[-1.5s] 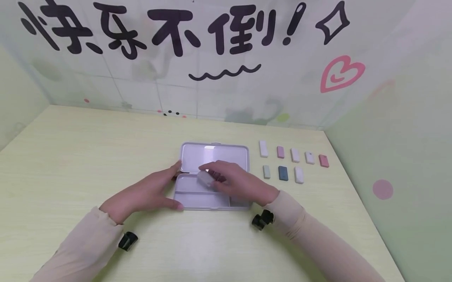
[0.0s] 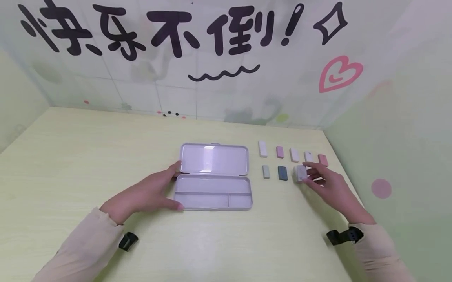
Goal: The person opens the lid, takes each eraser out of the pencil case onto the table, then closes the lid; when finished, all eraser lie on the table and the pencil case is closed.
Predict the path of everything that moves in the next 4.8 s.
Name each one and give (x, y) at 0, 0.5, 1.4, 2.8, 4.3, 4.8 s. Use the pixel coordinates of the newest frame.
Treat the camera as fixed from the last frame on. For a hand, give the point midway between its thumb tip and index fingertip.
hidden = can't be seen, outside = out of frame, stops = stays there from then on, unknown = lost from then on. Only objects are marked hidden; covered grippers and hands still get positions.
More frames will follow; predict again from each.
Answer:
light grey eraser: (300, 173) (314, 176) stops
lavender pencil case: (214, 176) (214, 176) (214, 176) (214, 176) (214, 188) (214, 189)
right hand: (305, 173) (316, 176) (310, 164) (245, 147) (243, 184) (241, 193)

